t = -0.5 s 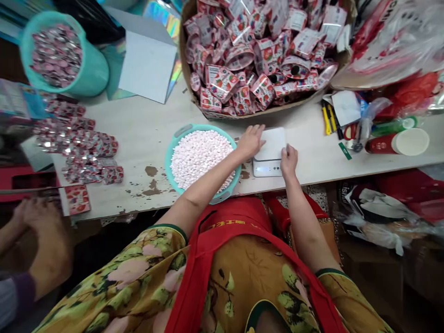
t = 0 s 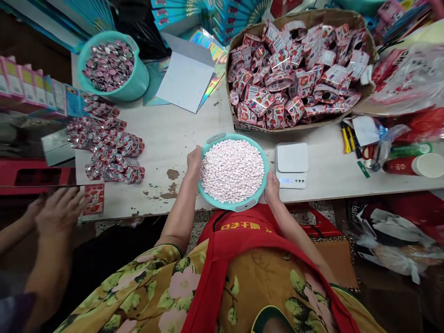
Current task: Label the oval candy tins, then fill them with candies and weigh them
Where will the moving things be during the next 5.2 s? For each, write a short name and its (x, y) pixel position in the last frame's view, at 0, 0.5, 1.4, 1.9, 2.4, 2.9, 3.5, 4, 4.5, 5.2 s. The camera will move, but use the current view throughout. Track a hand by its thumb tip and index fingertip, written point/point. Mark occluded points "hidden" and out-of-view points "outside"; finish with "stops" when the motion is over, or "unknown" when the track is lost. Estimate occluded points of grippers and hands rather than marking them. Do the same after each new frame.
oval strawberry-print tin: hidden hidden hidden (283, 183) (251, 178) (254, 175) (261, 175) (269, 176) (274, 175) (298, 156)
left hand: (199, 143)/(204, 152) (212, 139)/(213, 143) (249, 158)/(245, 160) (245, 154)/(244, 155) (240, 149)/(241, 155) (251, 151)/(249, 161) (267, 145)/(259, 156) (279, 144)/(270, 153) (279, 137)/(279, 147) (252, 162)/(246, 156)
right hand: (270, 172)/(263, 171) (283, 162)/(281, 163) unknown

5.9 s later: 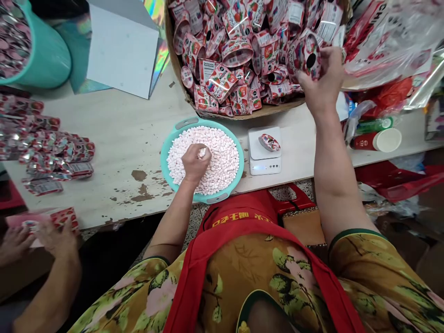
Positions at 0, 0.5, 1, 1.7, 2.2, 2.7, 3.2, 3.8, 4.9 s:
oval strawberry-print tin: (307, 56) (231, 163) (212, 160) (213, 157) (220, 159) (224, 160) (259, 166) (295, 171) (267, 145)
left hand: (207, 150)/(206, 149) (182, 134)/(189, 149) (179, 134)/(185, 148) (185, 125)/(191, 144) (193, 124)/(200, 139) (196, 124)/(207, 139) (247, 124)/(244, 129) (262, 141)/(268, 133) unknown
right hand: (298, 73)/(316, 54) (220, 172)/(223, 158) (203, 167)/(203, 156) (203, 165)/(204, 154) (209, 165)/(211, 157) (213, 165)/(212, 157) (253, 171)/(257, 158) (290, 172)/(297, 165) (273, 168)/(280, 161)

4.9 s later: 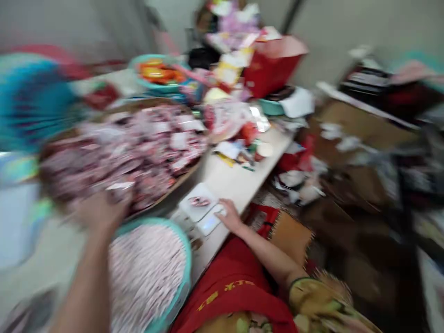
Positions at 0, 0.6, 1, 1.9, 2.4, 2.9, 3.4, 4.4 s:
oval strawberry-print tin: hidden hidden (229, 248) (223, 228) (210, 239) (176, 255) (149, 271) (146, 263)
right hand: (214, 214)/(215, 203) (235, 236)/(238, 232) (223, 262)/(221, 243) (226, 223)/(224, 216) (206, 239)/(211, 226) (168, 269)/(173, 248) (145, 282)/(137, 271) (143, 275)/(139, 265)

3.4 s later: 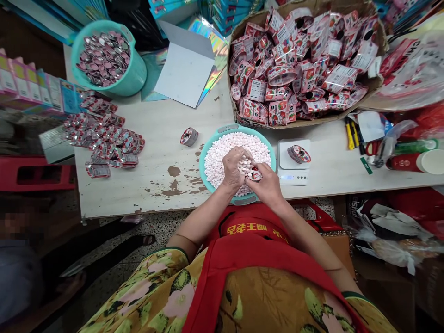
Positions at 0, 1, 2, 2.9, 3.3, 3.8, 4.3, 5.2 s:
oval strawberry-print tin: (253, 173) (254, 168) (264, 169) (328, 182) (330, 180) (338, 184) (341, 182) (335, 194)
left hand: (243, 145)/(245, 157) (258, 137)/(250, 150) (245, 129)/(247, 137) (236, 134)/(235, 144) (295, 146)/(284, 151) (307, 159)/(302, 154) (303, 118)/(293, 130) (306, 151)/(299, 155)
right hand: (248, 177)/(247, 167) (250, 173)/(250, 164) (256, 174)/(259, 162) (319, 181)/(329, 174) (323, 180)/(330, 174) (331, 182)/(336, 179) (334, 180)/(341, 176) (330, 192)/(336, 189)

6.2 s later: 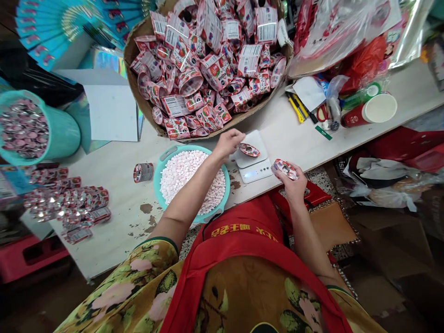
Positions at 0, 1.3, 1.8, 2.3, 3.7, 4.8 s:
oval strawberry-print tin: (249, 150) (252, 150) (130, 190) hidden (145, 193) (145, 193)
oval strawberry-print tin: (285, 169) (285, 174) (266, 158) (251, 144) stops
left hand: (246, 136)/(241, 140) (250, 154)/(249, 154) (135, 192)/(130, 194) unknown
right hand: (277, 171)/(285, 163) (276, 175)/(284, 167) (258, 161)/(268, 150) (248, 150)/(258, 133) (290, 176)/(293, 171) (285, 176)/(288, 171)

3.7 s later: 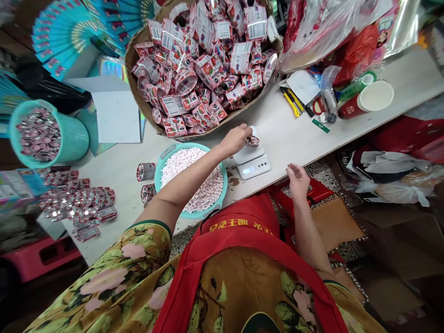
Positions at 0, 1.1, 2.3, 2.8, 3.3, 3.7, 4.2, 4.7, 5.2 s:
oval strawberry-print tin: (146, 171) (146, 171) (146, 171) (146, 171) (132, 180) (118, 184) (117, 183) (111, 185) (111, 185)
oval strawberry-print tin: (148, 193) (148, 193) (148, 193) (148, 193) (132, 190) (122, 193) (113, 191) (102, 198) (102, 198)
oval strawberry-print tin: (251, 141) (250, 137) (206, 168) (132, 202) (140, 190) (131, 192) (119, 194) (113, 197) (113, 197)
oval strawberry-print tin: hidden hidden hidden hidden hidden hidden hidden (205, 101) (200, 110)
left hand: (244, 139)/(250, 140) (247, 138)/(249, 140) (178, 166)/(186, 162) (140, 200)/(129, 196) (145, 189)/(134, 184) (135, 192)/(122, 188) (125, 191)/(112, 188) (173, 177)/(165, 168) (182, 169)/(184, 170)
right hand: (287, 169)/(290, 165) (282, 169)/(285, 165) (201, 180)/(212, 165) (136, 180)/(126, 166) (137, 179)/(135, 176) (126, 186)/(115, 177) (159, 161)/(156, 151) (204, 132)/(206, 118) (197, 124)/(208, 109)

